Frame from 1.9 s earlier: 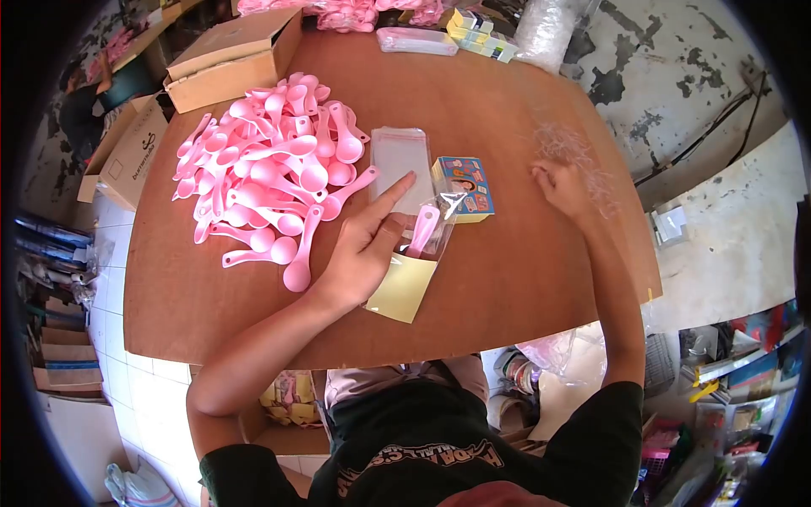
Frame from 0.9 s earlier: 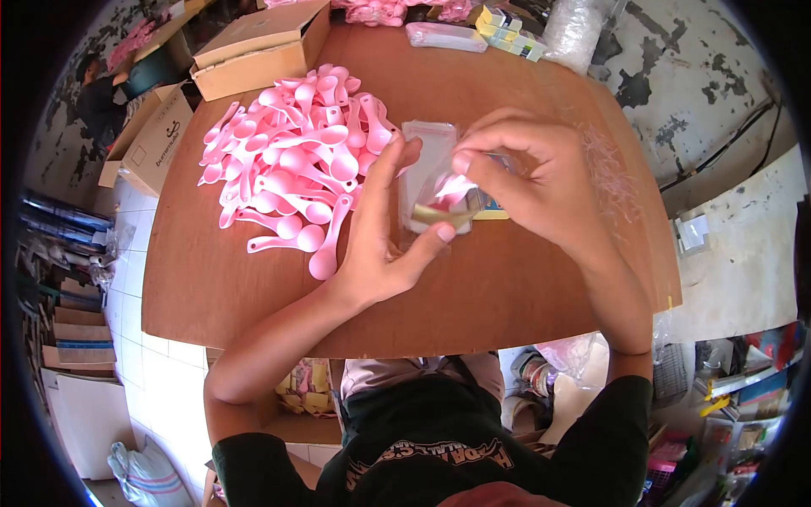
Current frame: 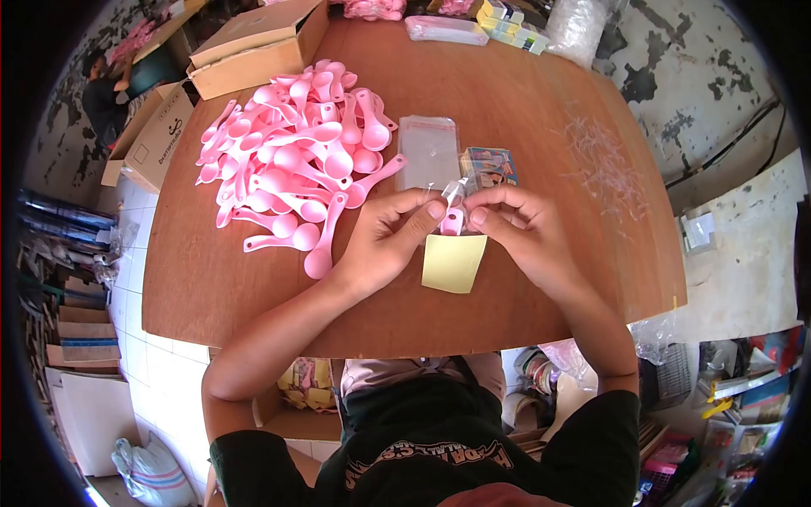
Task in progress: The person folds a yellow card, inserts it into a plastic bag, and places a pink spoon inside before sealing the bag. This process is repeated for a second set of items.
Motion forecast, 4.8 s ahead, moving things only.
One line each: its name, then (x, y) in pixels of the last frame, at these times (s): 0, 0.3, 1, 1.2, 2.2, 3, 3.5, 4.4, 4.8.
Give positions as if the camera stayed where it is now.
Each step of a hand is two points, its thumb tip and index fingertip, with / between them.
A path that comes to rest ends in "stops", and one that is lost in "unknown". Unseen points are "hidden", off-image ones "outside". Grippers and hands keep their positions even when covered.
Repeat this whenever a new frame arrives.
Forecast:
clear packet with pink spoon and yellow card: (452, 242) (455, 252) (459, 266) (460, 263) (328, 416) hidden hidden hidden hidden
clear plastic bag: hidden hidden hidden hidden (444, 193) (424, 226) (418, 229) (429, 257) (417, 267)
yellow card with blue printed face: hidden hidden hidden hidden (487, 176) (487, 176) (492, 180) (465, 196) (454, 208)
left hand: (441, 210)/(454, 205) (442, 207)/(456, 200) (423, 223)/(450, 226) (432, 223)/(447, 223) (337, 427)/(342, 412) (420, 213)/(425, 196) (415, 194)/(423, 191) (439, 224)/(441, 222) (441, 222)/(447, 203)
right hand: (474, 215)/(465, 208) (484, 213)/(475, 201) (497, 235)/(485, 231) (489, 244)/(484, 235) (449, 266)/(453, 256) (479, 187)/(477, 179) (497, 214)/(488, 188) (497, 175)/(496, 174) (475, 187)/(476, 190)

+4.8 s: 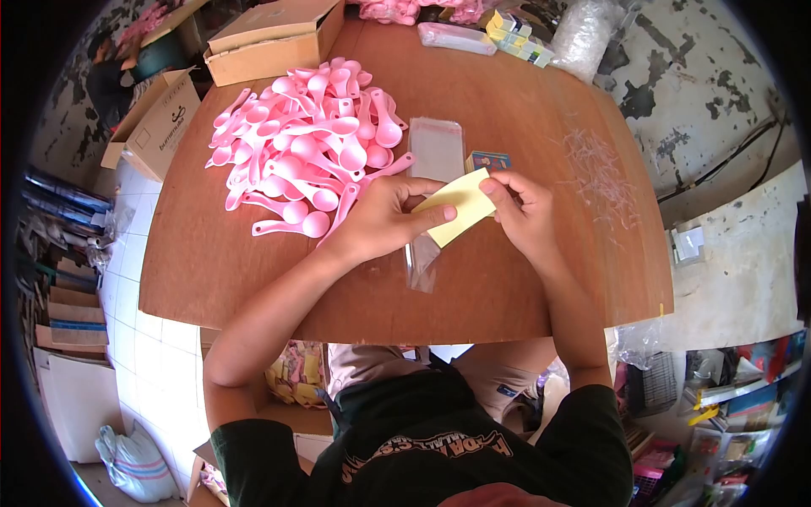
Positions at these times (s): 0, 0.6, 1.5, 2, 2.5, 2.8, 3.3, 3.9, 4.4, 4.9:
clear plastic bag: (424, 256) (408, 258) (427, 240) (418, 247) (427, 221) (428, 235) (420, 239) (419, 239) (419, 240) (428, 239)
yellow card with blue printed face: (457, 207) (449, 214) (420, 252) (408, 266) (421, 242) (412, 266) (412, 273) stops
pink plastic spoon: (385, 119) (385, 119) (385, 119) (385, 119) (385, 119) (385, 119) (385, 119) (402, 108) (510, 141) (483, 162)
left hand: (450, 215)/(455, 199) (452, 213)/(458, 186) (447, 206)/(457, 188) (453, 201)/(459, 184) (442, 191)/(452, 203) (450, 209)/(464, 184) (443, 228)/(454, 195) (441, 232)/(451, 200) (443, 227)/(453, 196) (447, 232)/(455, 202)
right hand: (481, 185)/(481, 188) (473, 191)/(470, 190) (450, 225)/(444, 206) (441, 239)/(437, 220) (456, 206)/(454, 196) (450, 223)/(442, 213) (434, 124)/(427, 111) (394, 113)/(394, 108) (525, 136)/(512, 123) (494, 157)/(512, 124)

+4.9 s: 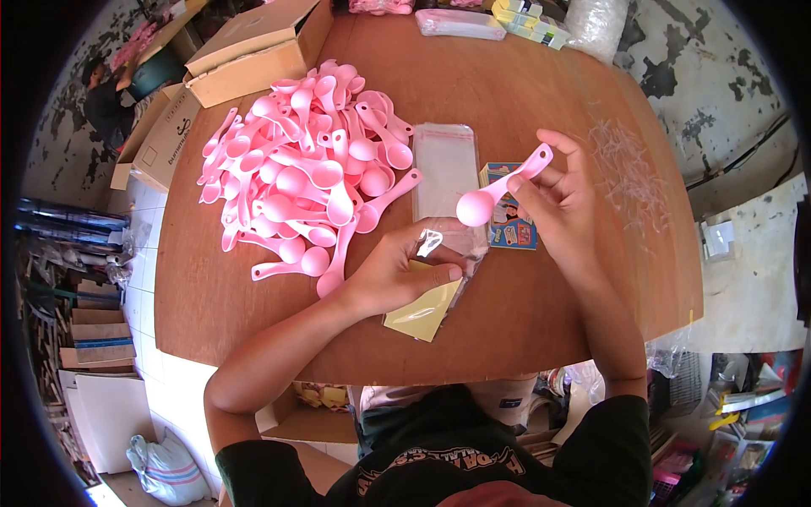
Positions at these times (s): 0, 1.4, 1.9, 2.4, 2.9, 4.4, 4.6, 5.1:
clear plastic bag: (437, 283) (430, 323) (439, 321) (435, 324) (453, 318) (453, 265) (448, 261) (454, 278)
yellow card with blue printed face: (423, 305) (408, 349) (412, 354) (417, 349) (442, 344) (446, 294) (447, 294) (451, 316)
pink plastic spoon: (499, 189) (455, 290) (457, 308) (456, 299) (465, 291) (473, 276) (463, 249) (462, 271)
left hand: (459, 275)/(468, 235) (449, 272)/(459, 251) (452, 278)/(469, 261) (451, 275)/(465, 258) (449, 275)/(472, 246) (458, 286)/(413, 190) (459, 286)/(455, 224) (442, 251)/(454, 239)
right hand: (512, 182)/(533, 136) (476, 252)/(480, 247) (497, 232)/(503, 230) (470, 262)/(481, 259) (519, 199)/(512, 200) (494, 210)/(486, 209) (488, 202)/(472, 197) (474, 242)/(464, 239)

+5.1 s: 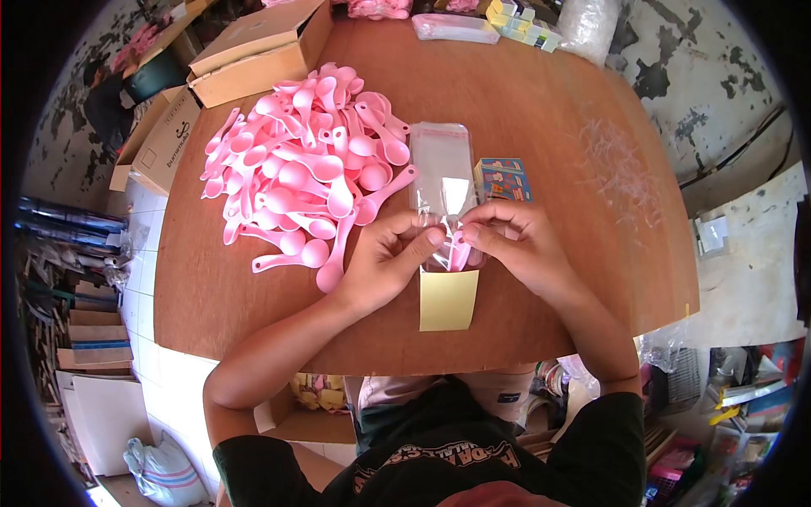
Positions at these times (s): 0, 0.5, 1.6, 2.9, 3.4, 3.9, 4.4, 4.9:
clear plastic bag: (450, 264) (572, 144) (448, 253) (452, 267) (451, 270) (449, 271) (451, 268) (341, 443)
yellow card with blue printed face: (447, 300) (549, 163) (449, 283) (450, 282) (449, 284) (448, 286) (448, 285) (334, 449)
pink plastic spoon: (457, 257) (584, 136) (445, 240) (449, 240) (450, 243) (450, 243) (453, 234) hidden
left hand: (438, 237)/(449, 227) (399, 219)/(410, 182) (455, 260)/(463, 237) (420, 232)/(444, 229) (416, 229)/(436, 236) (438, 235)/(442, 235) (446, 244)/(444, 219) (349, 433)/(357, 418)
right hand: (469, 228)/(459, 226) (641, 112)/(631, 84) (477, 221)/(469, 216) (493, 234)/(478, 235) (496, 246)/(475, 243) (476, 253)/(474, 244) (473, 259)/(479, 242) (490, 248)/(497, 216)

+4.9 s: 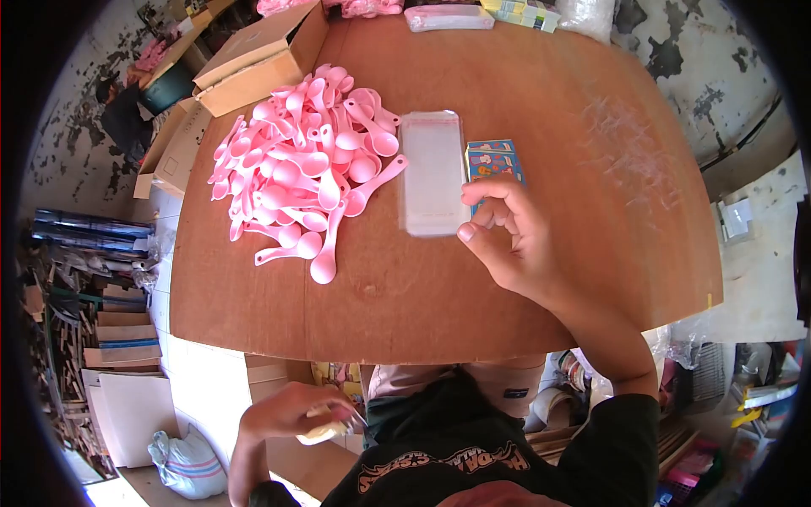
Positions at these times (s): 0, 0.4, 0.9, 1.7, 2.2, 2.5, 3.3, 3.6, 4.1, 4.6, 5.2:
clear plastic bag: (432, 172) (432, 172) (432, 172) (432, 172) (432, 172) (432, 172) (425, 159) (424, 161) (425, 169) (437, 208) (434, 203)
yellow card with blue printed face: (493, 167) (493, 167) (493, 167) (493, 167) (493, 167) (493, 167) (493, 167) (493, 167) (493, 167) (485, 185) (510, 165)
left hand: (338, 418)/(347, 404) (326, 493)/(342, 479) unknown
right hand: (464, 231)/(468, 197) (457, 233)/(458, 211) (450, 243)/(447, 232) (453, 222)/(450, 210) (428, 223)/(430, 216) (431, 205)/(431, 206) (428, 211)/(429, 210) (419, 201)/(424, 198) (431, 198)/(435, 199) (495, 212)/(490, 187) (532, 179)/(533, 169)

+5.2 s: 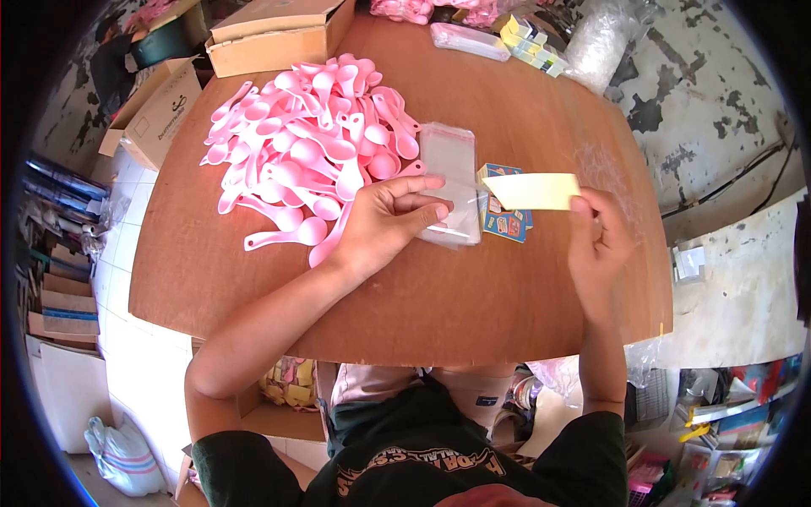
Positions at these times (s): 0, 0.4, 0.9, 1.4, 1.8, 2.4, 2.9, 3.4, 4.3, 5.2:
clear plastic bag: (454, 213) (458, 237) (456, 238) (451, 218) (423, 212) (408, 266) (397, 283) (424, 254) (435, 259) (424, 231)
yellow card with blue printed face: (532, 191) (522, 187) (503, 197) (473, 242) (451, 244) (504, 172) (461, 209) (432, 242) (423, 282) (418, 247)
left hand: (442, 209)/(441, 187) (451, 233)/(459, 213) (451, 233)/(459, 225) (453, 226)/(456, 203) (446, 225)/(445, 175) (450, 217)/(458, 190) (458, 228)/(466, 210) (455, 235)/(461, 214) (464, 261)/(479, 210) (447, 228)/(428, 154)
right hand: (561, 207)/(561, 200) (570, 189)/(564, 181) (550, 197)/(554, 189) (511, 207)/(499, 220) (494, 208)/(471, 203) (555, 176)/(550, 165) (503, 201)/(504, 189) (472, 232)/(471, 215) (450, 252)/(454, 235) (391, 124)/(392, 110)

